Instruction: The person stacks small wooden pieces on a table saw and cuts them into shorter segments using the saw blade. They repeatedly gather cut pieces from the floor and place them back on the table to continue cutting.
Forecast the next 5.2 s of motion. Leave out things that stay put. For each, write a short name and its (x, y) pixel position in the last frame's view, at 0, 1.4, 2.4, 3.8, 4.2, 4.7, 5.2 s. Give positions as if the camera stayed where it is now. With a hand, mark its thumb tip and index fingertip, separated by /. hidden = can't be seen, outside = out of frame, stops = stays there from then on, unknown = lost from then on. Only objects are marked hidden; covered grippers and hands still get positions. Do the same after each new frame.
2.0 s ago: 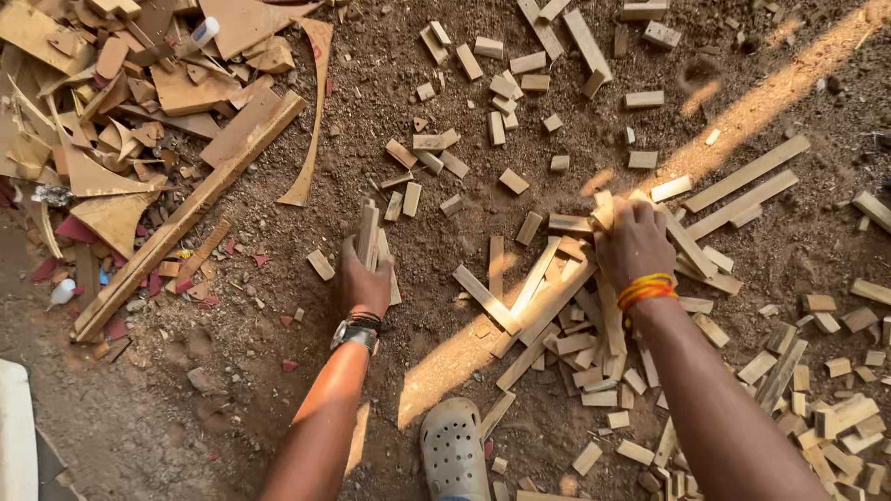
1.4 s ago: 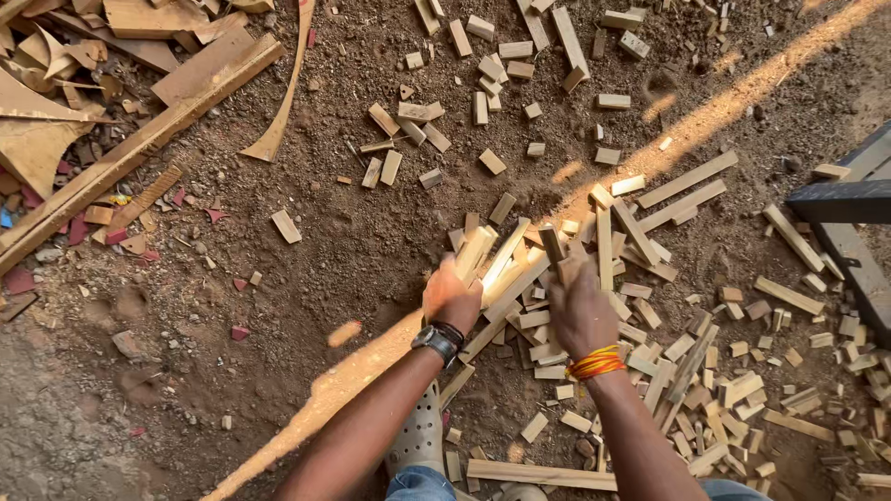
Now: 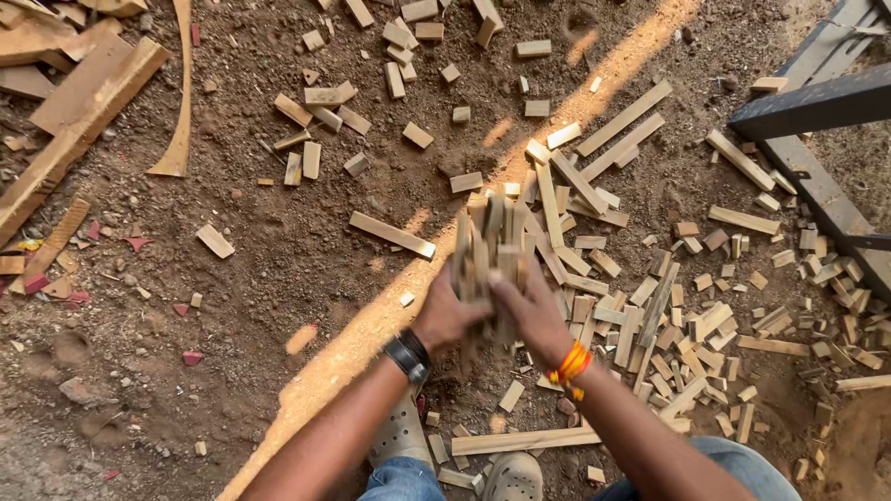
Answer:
bundle of wooden strips: (490, 262) (509, 252) (477, 235) outside hidden outside outside
left hand: (497, 303)/(482, 257) (537, 258)/(455, 237) (500, 228)/(506, 230) unknown
right hand: (494, 282)/(497, 260) (517, 242)/(552, 202) (477, 228)/(502, 209) unknown

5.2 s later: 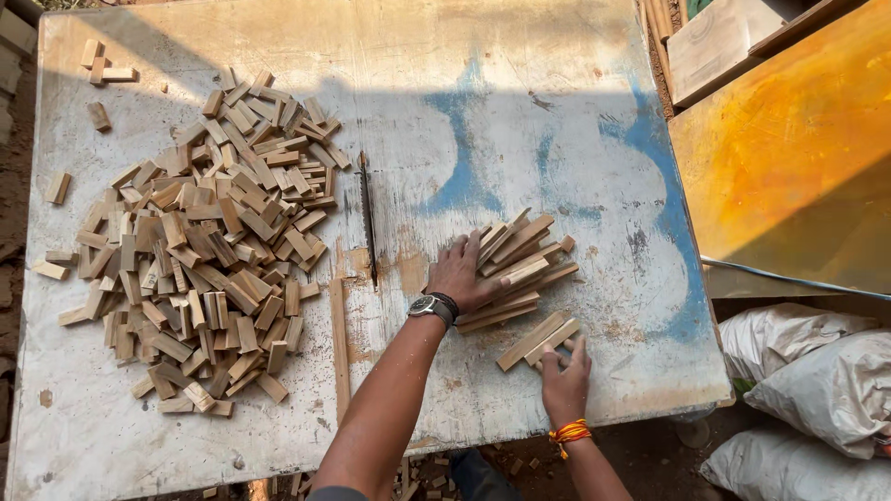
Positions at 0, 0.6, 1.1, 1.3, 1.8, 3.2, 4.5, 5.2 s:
bundle of wooden strips: (515, 267) (585, 243) stops
bunch of short wooden slats: hidden hidden hidden hidden hidden (351, 481) (304, 475) outside
handful of wooden slats: hidden hidden hidden hidden hidden (341, 452) (302, 430) (284, 412)
left hand: (511, 283)/(477, 225) (532, 331)/(531, 298) outside outside (380, 495)/(374, 496) (360, 500)/(348, 495) (313, 481)/(297, 481) outside
right hand: (546, 340)/(577, 325) (586, 283)/(611, 261) (550, 334)/(561, 309) (468, 477)/(458, 444) (428, 424)/(414, 412) (344, 448)/(334, 452) (296, 433)/(290, 434) (286, 420)/(284, 402)

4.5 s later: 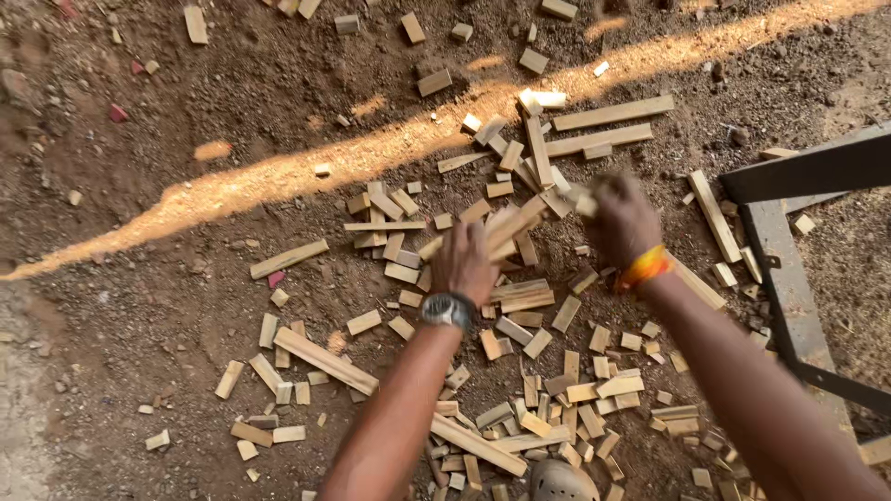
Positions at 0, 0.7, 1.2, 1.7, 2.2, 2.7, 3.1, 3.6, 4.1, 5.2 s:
bunch of short wooden slats: (494, 230) (378, 202) (382, 233) (321, 253) (380, 207) (440, 326) (671, 438) hidden hidden hidden
handful of wooden slats: (592, 203) (605, 153) (519, 152) (646, 189) (541, 182) (570, 351) (718, 479) hidden hidden hidden
left hand: (486, 250)/(480, 217) (386, 214)/(374, 178) (401, 262)/(375, 227) (350, 270)/(306, 236) (390, 243)/(354, 202) (464, 376)/(435, 300) outside/(671, 370) unknown
right hand: (580, 192)/(579, 180) (594, 162)/(624, 145) (505, 157)/(547, 132) (603, 197)/(615, 170) (528, 208)/(549, 182) (542, 369)/(547, 346) (683, 469)/(696, 414) unknown

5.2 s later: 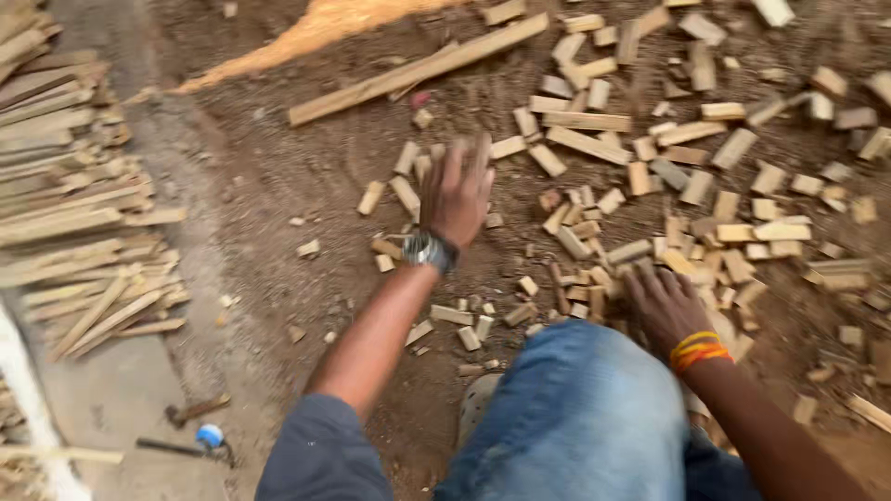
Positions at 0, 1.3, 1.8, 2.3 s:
handful of small wooden blocks: hidden (361, 252) (369, 198) (483, 233)
left hand: (482, 170)/(483, 136) (389, 245)/(355, 243) (391, 190)/(361, 178) (513, 243)/(500, 215)
right hand: (641, 303)/(626, 264) (803, 331)/(811, 337) (735, 367)/(739, 366) (642, 362)/(659, 352)

